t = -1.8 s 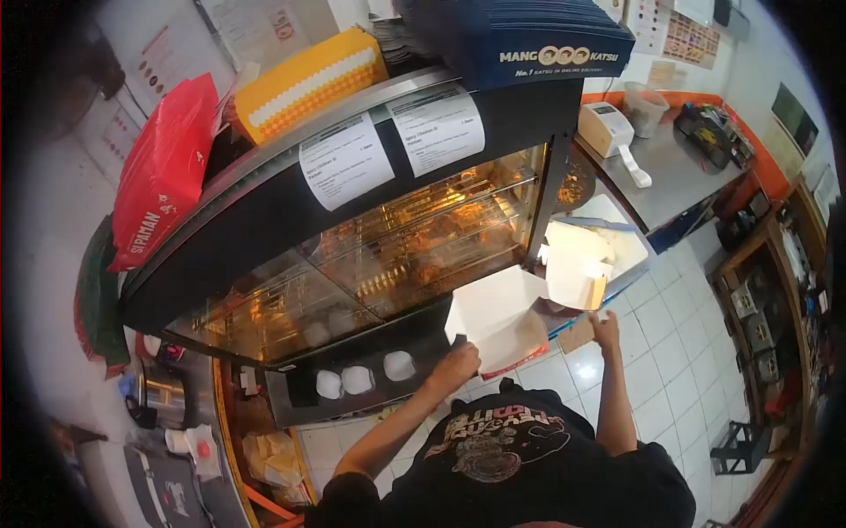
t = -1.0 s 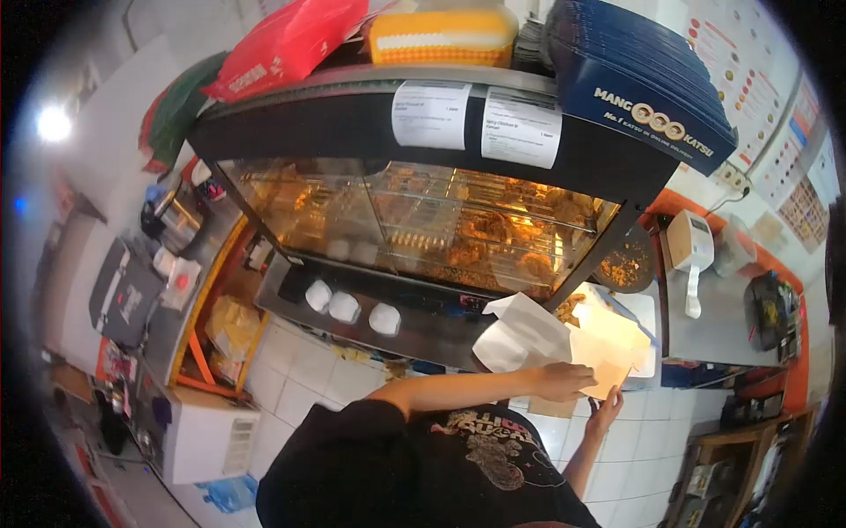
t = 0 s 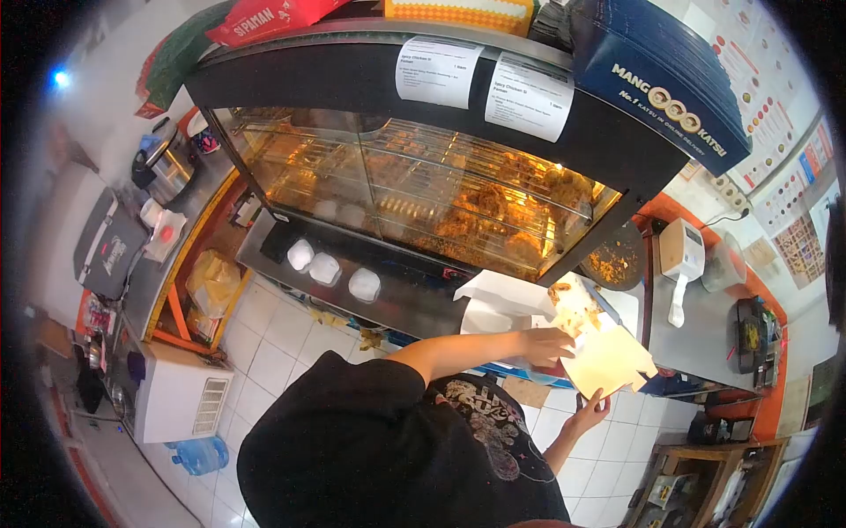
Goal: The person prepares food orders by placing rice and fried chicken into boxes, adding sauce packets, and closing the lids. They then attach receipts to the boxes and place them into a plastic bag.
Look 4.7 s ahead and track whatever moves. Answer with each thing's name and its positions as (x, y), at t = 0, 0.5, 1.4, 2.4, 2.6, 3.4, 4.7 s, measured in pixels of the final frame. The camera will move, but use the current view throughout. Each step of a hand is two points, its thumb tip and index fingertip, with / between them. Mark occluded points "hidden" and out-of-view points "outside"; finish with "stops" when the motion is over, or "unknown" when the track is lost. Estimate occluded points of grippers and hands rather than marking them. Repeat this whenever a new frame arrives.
red and white takeaway box: (608, 354) (632, 353) (596, 350) (602, 353) (592, 357) (488, 320) (337, 264)
left hand: (556, 368)/(572, 356) (606, 416)/(612, 409) (602, 404)/(609, 404) (632, 379)/(645, 362) (620, 390)/(644, 374) (516, 361)/(536, 325) (351, 269)/(364, 274)
right hand: (602, 389)/(606, 393) (644, 418)/(640, 399) (619, 402)/(619, 388) (610, 388)/(611, 380) (648, 393)/(651, 375) (494, 382)/(529, 339) (347, 304)/(360, 278)

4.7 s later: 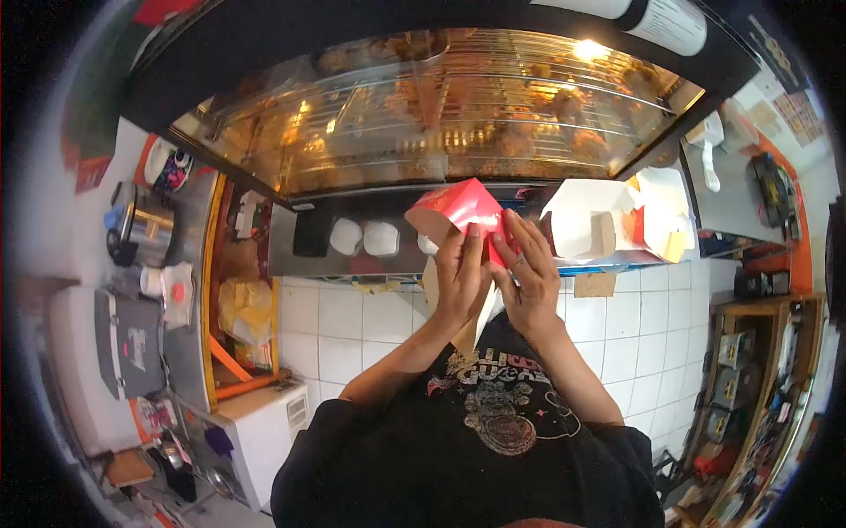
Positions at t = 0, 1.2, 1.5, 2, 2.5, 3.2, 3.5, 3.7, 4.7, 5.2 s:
red and white takeaway box: (460, 231) (493, 224) (494, 219) (483, 219) stops
red and white takeaway box: (657, 218) (657, 218) (657, 218) (657, 218) (657, 218) (657, 218) (657, 218) (653, 215) (700, 269) (671, 231)
white wrapped rice portion: (427, 243) (431, 236) (432, 240) (458, 226) (466, 235) stops
white wrapped rice portion: (381, 239) (381, 239) (381, 239) (381, 239) (389, 237) (584, 219) (569, 228) stops
left hand: (473, 230)/(487, 230) (445, 249)/(433, 222) (442, 253)/(432, 224) (472, 244)/(476, 220) (400, 245)/(382, 223) (489, 266)/(464, 211) (526, 297)/(518, 251) (557, 310)/(552, 272) (733, 289)/(739, 273) (721, 255)/(733, 228)
right hand: (485, 272)/(493, 236) (510, 263)/(518, 253) (506, 255)/(519, 248) (506, 256)/(513, 250) (507, 269)/(515, 266) (579, 219)/(586, 221) (624, 221)/(624, 219) (686, 248)/(691, 251) (738, 287)/(732, 274) (704, 250)/(697, 236)

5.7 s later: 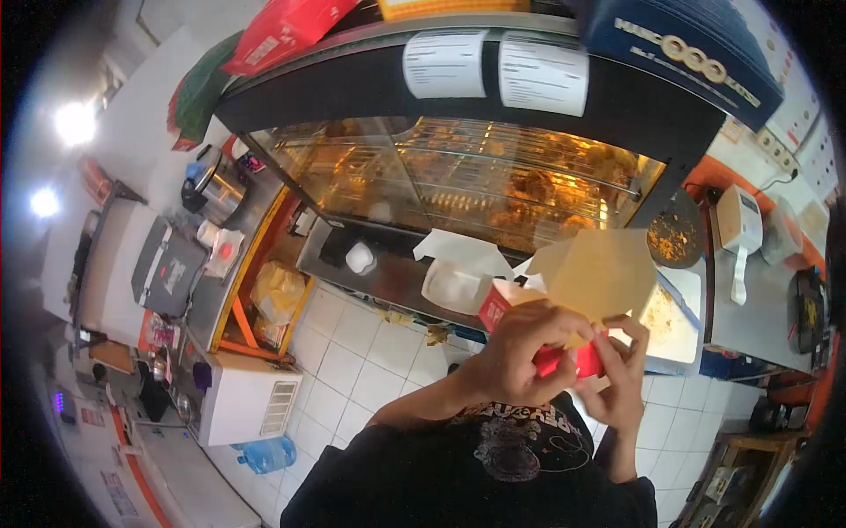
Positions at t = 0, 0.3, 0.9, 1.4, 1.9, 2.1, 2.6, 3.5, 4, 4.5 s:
red and white takeaway box: (568, 304) (510, 311) (398, 293) (342, 272) (329, 254) (334, 237) (387, 259) (382, 263) (389, 258) (389, 258)
white wrapped rice portion: (361, 259) (361, 259) (361, 259) (361, 259) (361, 259) (361, 259) (361, 259) (316, 286) (371, 267) (384, 266)
left hand: (574, 348)/(580, 340) (459, 314)/(461, 303) (344, 294)/(357, 276) (325, 251)/(335, 255) (319, 253)/(331, 265) (332, 258)/(344, 264) (340, 286)/(343, 280) (326, 284)/(320, 277) (391, 277)/(379, 254) (385, 272)/(362, 249)
right hand: (567, 377)/(592, 329) (519, 354)/(535, 307) (432, 273)/(440, 266) (335, 303)/(330, 269) (342, 280)/(334, 254) (347, 276)/(348, 237) (409, 279)/(435, 269) (395, 291)/(395, 289) (423, 309)/(420, 307) (632, 297)/(630, 293)

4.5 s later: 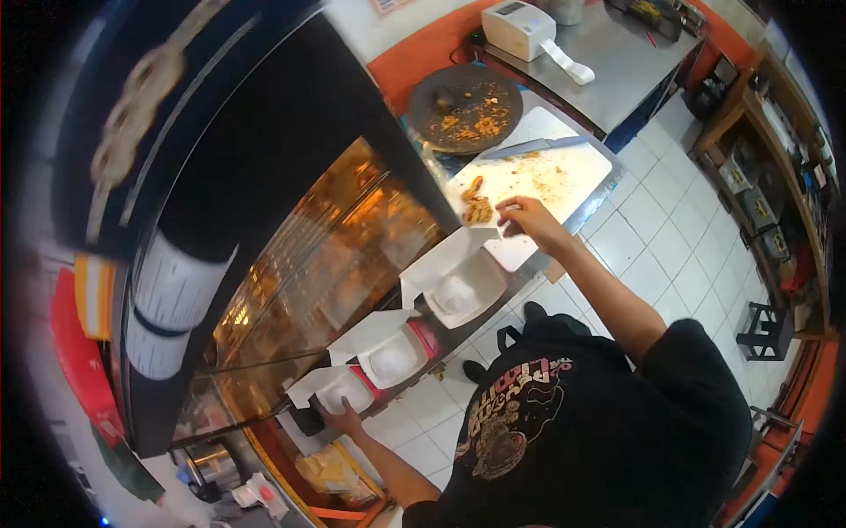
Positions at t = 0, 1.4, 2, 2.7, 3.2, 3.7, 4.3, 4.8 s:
sliding glass warmer door: (337, 251) (337, 251) (337, 251) (334, 256) (298, 303) (256, 352) stops
fried chicken piece: hidden hidden hidden (412, 212) (412, 212) (399, 235) (475, 276) (478, 276)
left hand: (347, 398)/(316, 404) (545, 211)/(546, 207) (580, 241)/(582, 231) (404, 240)/(387, 217) (311, 323)/(295, 311) (358, 422)/(340, 415) (374, 407)/(357, 393) (373, 417)/(354, 403)
right hand: (502, 214)/(498, 210) (602, 171)/(587, 169) (585, 172)/(535, 179) (538, 190)/(510, 189) (399, 255)/(399, 231) (392, 260)/(385, 225) (460, 298)/(473, 260) (348, 294)/(345, 275)

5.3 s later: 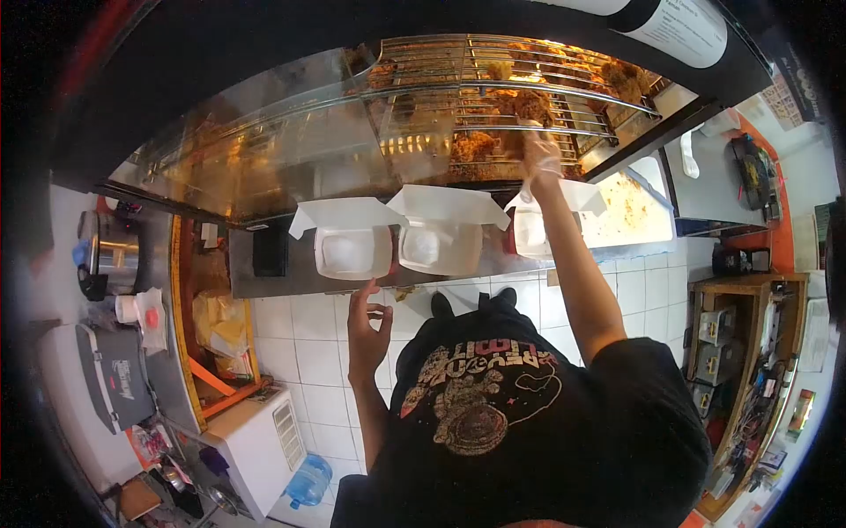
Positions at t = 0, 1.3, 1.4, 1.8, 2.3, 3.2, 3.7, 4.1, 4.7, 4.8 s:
fried chicken piece: (531, 108) (530, 105) (530, 105) (563, 154) (564, 209) (468, 237) (449, 249) (452, 240) (556, 153) (573, 134)
left hand: (389, 309)/(375, 281) (388, 322)/(379, 296) (388, 323)/(378, 296) (397, 320)/(387, 290) (410, 307)/(404, 273) (404, 328)/(390, 297) (400, 332)/(385, 302) (392, 329)/(377, 299) stops
right hand: (527, 129)/(516, 124) (531, 118)/(538, 102) (530, 114)/(535, 103) (545, 165)/(582, 143) (597, 220)/(564, 191) (463, 250)/(458, 227) (449, 258)/(450, 238) (443, 260)/(447, 233) (540, 149)/(549, 147) (550, 137)/(559, 127)

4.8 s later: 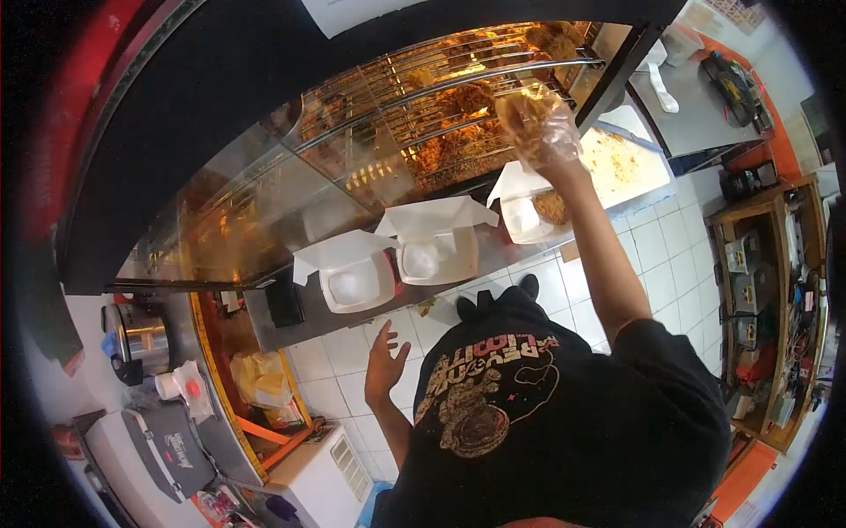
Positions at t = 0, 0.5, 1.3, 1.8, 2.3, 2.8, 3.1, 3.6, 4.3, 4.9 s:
fried chicken piece: (524, 111) (496, 57) hidden hidden hidden hidden hidden hidden hidden hidden
fried chicken piece: hidden hidden (587, 124) (451, 242) (460, 253) stops
right hand: (500, 123)/(507, 109) (474, 52)/(476, 39) (608, 142)/(581, 85) (450, 261)/(449, 249) (486, 231)/(481, 223) (494, 236)/(492, 224) (486, 178)/(486, 160) (521, 93)/(528, 80) (538, 70)/(542, 60) (508, 75)/(509, 46)

